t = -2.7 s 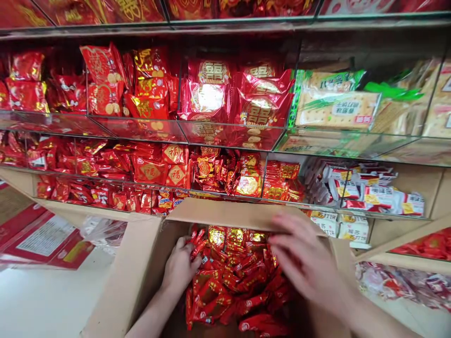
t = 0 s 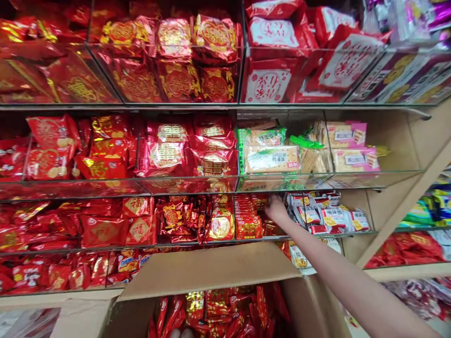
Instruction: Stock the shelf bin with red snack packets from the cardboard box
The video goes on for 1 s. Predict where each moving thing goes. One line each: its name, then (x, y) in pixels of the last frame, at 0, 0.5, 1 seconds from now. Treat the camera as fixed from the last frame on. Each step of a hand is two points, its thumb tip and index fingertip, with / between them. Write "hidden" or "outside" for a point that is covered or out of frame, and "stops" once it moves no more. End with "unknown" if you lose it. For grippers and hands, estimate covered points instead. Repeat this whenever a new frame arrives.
right hand: (267, 207)/(268, 199) outside/(228, 324) outside/(216, 336)

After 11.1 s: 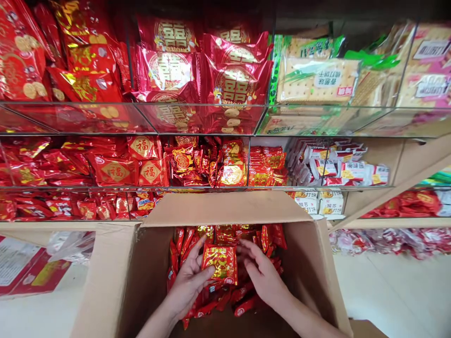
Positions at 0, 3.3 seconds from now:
left hand: (214, 266)/(207, 237) (193, 249)/(215, 246)
right hand: (242, 263)/(235, 243) (272, 216)/(264, 205)

